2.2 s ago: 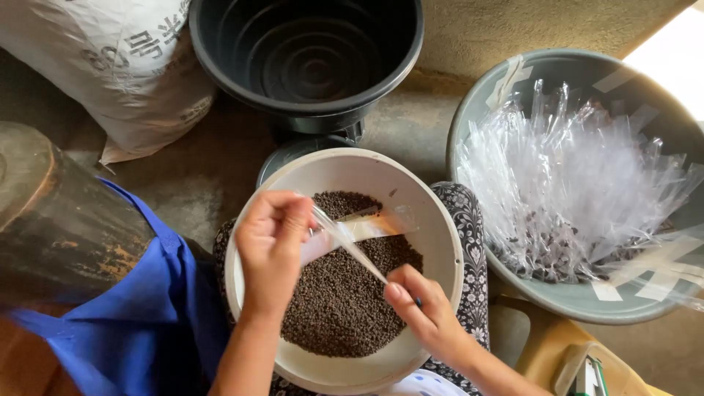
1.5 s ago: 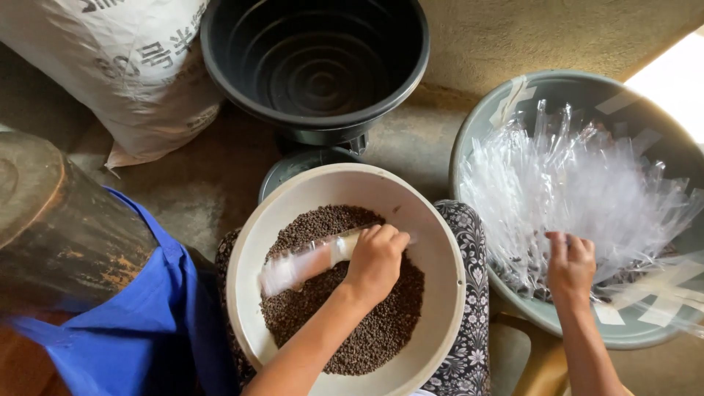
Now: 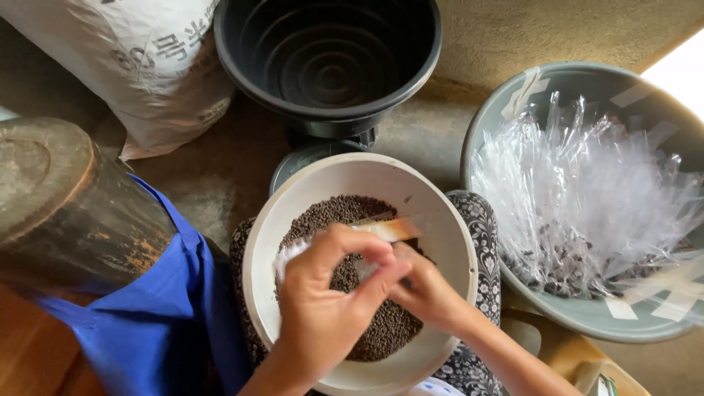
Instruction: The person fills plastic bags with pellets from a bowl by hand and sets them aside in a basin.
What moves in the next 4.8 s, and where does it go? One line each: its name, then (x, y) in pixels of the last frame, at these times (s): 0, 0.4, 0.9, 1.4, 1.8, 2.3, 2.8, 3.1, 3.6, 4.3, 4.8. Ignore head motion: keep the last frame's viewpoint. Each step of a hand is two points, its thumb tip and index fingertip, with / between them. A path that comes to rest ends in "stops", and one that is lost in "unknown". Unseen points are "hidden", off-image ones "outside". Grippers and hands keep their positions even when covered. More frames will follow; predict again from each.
small blue scoop: hidden (462, 251) (396, 344) (407, 258) (431, 270) (537, 233) (461, 255) (447, 256) (415, 260) (500, 221) (406, 246)
clear plastic bag: (372, 267) (380, 246) (367, 292) (380, 260) (389, 273) (498, 167) hidden hidden hidden hidden hidden
clear plastic bag: hidden hidden hidden hidden hidden hidden (385, 241) (382, 301) (389, 291) (411, 255) (392, 245)
left hand: (403, 267)/(386, 255) (351, 241)/(349, 242) (385, 272)/(371, 269) (381, 247)/(377, 240) (397, 300)/(396, 278) (401, 186)/(399, 179) (413, 234)/(411, 231) (399, 324)/(370, 304) (407, 325)/(385, 300) (382, 280)/(386, 301) (380, 283)/(395, 280)
right hand: (380, 287)/(378, 271) (432, 256)/(429, 253) (381, 331)/(360, 327) (388, 268)/(386, 270) (402, 276)/(398, 261) (517, 222)/(517, 222) (479, 228)/(459, 225) (376, 279)/(370, 275) (411, 251)/(406, 271) (474, 220)/(467, 221) (393, 252)/(395, 258)

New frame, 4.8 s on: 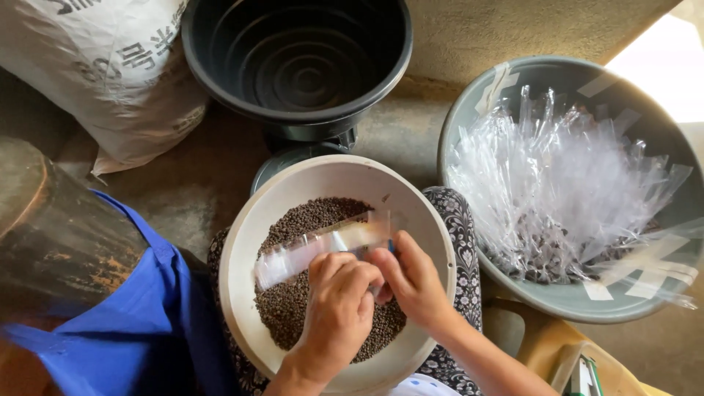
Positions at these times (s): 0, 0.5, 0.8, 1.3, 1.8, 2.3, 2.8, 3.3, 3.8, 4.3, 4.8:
small blue scoop: (391, 247) (406, 278) (467, 252) (532, 224) (350, 279) (395, 263) (392, 259) (389, 255) (386, 251) (384, 295) (381, 312)
clear plastic bag: (376, 247) (363, 285) (365, 276) hidden hidden hidden hidden hidden hidden hidden hidden
clear plastic bag: hidden hidden hidden hidden (352, 272) (369, 314) (350, 247) (362, 265) (362, 270) (354, 293) (303, 247)
left hand: (365, 286)/(379, 283) (356, 274)/(354, 266) (347, 250)/(353, 258) (400, 232)/(382, 219) (393, 285)/(385, 278) (379, 331)/(364, 323) (364, 266)/(338, 245) (333, 250)/(337, 245) (355, 271)/(361, 267) (353, 272)/(352, 271) (230, 187)/(240, 185)
right hand: (377, 254)/(380, 261) (385, 283)/(379, 298) (363, 271)/(359, 274) (524, 227)/(532, 216) (373, 267)/(367, 259) (396, 234)/(391, 259) (351, 317)/(343, 311) (393, 294)/(389, 289) (364, 254)/(374, 253) (363, 305)/(362, 317) (360, 309)/(365, 314)

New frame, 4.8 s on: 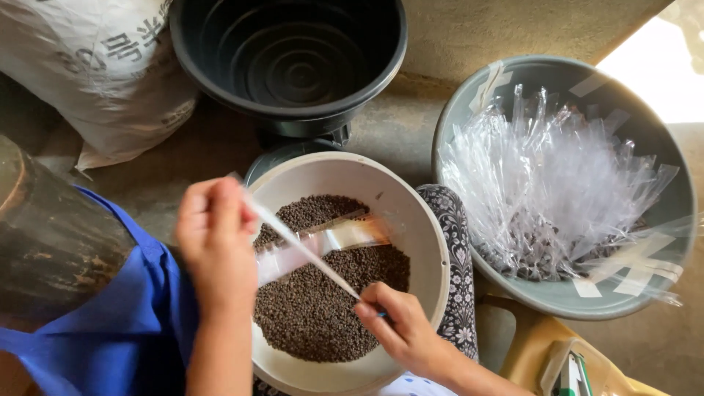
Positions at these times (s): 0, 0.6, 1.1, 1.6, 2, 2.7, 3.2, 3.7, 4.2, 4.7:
small blue scoop: (380, 314) (532, 233) (474, 242) (395, 254) (418, 246) (462, 231) (384, 260) (401, 301) (393, 300) (553, 246)
clear plastic bag: hidden hidden (309, 293) (346, 314) (340, 299) (389, 254) (370, 279) (371, 307) (356, 312) (494, 203)
left hand: (229, 187)/(239, 185) (392, 248)/(401, 244) (352, 313)/(336, 300) (370, 331)/(356, 325) (354, 273)/(342, 251) (359, 285)/(367, 297) (362, 293)/(373, 293) (363, 309)/(359, 299) (354, 292)/(355, 303) (344, 239)/(355, 232)
right hand: (359, 311)/(364, 316) (521, 228)/(502, 226) (361, 292)/(350, 280) (396, 235)/(386, 255) (386, 275)/(370, 237) (433, 232)/(427, 233) (372, 268)/(374, 277) (368, 314)/(376, 311) (369, 302)/(360, 300) (528, 237)/(533, 235)

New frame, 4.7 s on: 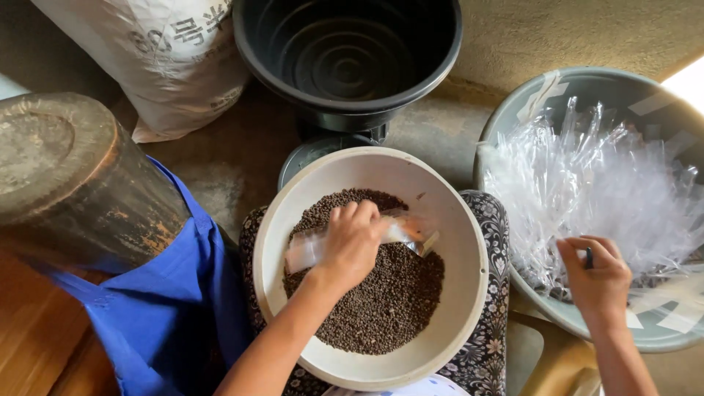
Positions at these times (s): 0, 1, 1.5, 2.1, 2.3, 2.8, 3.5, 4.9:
small blue scoop: (588, 257) (400, 251) (434, 265) (433, 290) (500, 230) (404, 249) (417, 272) hidden
clear plastic bag: hidden (369, 291) (393, 319) (399, 294) (424, 254) (391, 272) (395, 281) hidden
left hand: (374, 232)/(385, 225) (396, 334)/(355, 316) (417, 330)/(402, 309) (448, 317)/(422, 243) (385, 275)/(393, 291) (385, 280)/(396, 280) (396, 287)/(395, 278) (367, 313)/(324, 281)
right hand: (562, 246)/(566, 245) (393, 264)/(385, 263) (434, 242)/(427, 266) (398, 294)/(393, 290) (472, 230)/(465, 232) (393, 257)/(393, 264) (394, 272)/(388, 245) (374, 290)/(379, 293)

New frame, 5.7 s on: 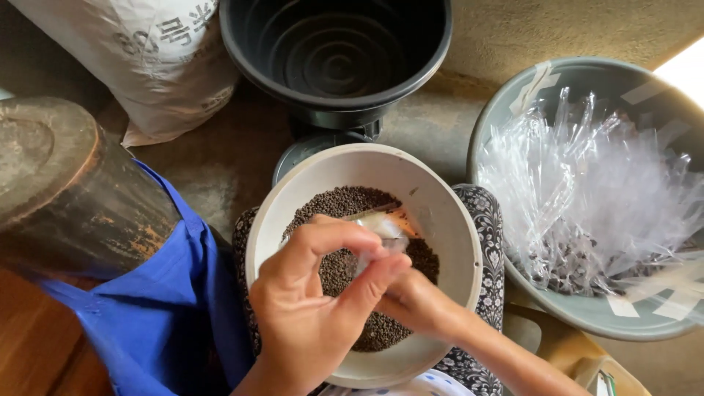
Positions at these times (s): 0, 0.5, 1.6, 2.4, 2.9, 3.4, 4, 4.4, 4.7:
small blue scoop: hidden hidden hidden (494, 253) (478, 244) (454, 231) (509, 213) (426, 256) (408, 255)
clear plastic bag: (376, 247) (385, 258) (393, 260) hidden hidden hidden hidden hidden hidden
clear plastic bag: hidden hidden hidden (383, 256) (333, 298) (390, 285) (417, 247) (407, 259) (382, 267)
left hand: (401, 266)/(370, 246) (351, 233)/(359, 228) (384, 242)/(385, 254) (396, 197)/(400, 193) (359, 323)/(299, 291) (412, 298)/(392, 269) (390, 273)/(392, 292) (382, 274)/(397, 257) (379, 247)/(376, 234)
right hand: (378, 304)/(367, 295) (438, 289)/(426, 305) (397, 275)/(393, 277) (524, 228)/(504, 232) (375, 274)/(375, 281) (461, 230)/(439, 233) (479, 212)/(474, 212) (407, 262)/(403, 255) (389, 263)/(385, 265)

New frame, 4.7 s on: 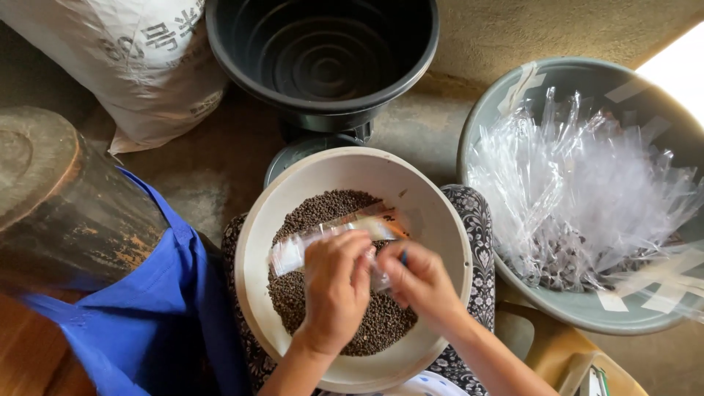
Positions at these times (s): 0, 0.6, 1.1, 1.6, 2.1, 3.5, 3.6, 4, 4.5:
small blue scoop: (403, 257) (416, 295) (560, 246) (353, 277) (402, 254) (414, 343) (413, 326) (409, 273) (405, 280)
clear plastic bag: (376, 270) (367, 256) hidden hidden hidden hidden hidden hidden hidden
clear plastic bag: hidden hidden hidden (368, 266) (341, 314) (365, 276) (406, 255) (380, 276) (379, 280)
left hand: (373, 250)/(370, 237) (337, 229)/(342, 229) (407, 242)/(411, 240) (406, 271)/(408, 265) (376, 325)/(360, 319) (372, 259)/(365, 234) (379, 273)/(391, 257) (384, 277)/(381, 259) (372, 258)/(375, 264)
right hand: (384, 266)/(379, 267) (392, 287)/(392, 294) (549, 251)/(562, 240) (369, 264)/(361, 260) (402, 233)/(394, 257) (385, 331)/(374, 332) (415, 255)/(408, 238) (382, 283)/(383, 278) (386, 278)/(382, 279)

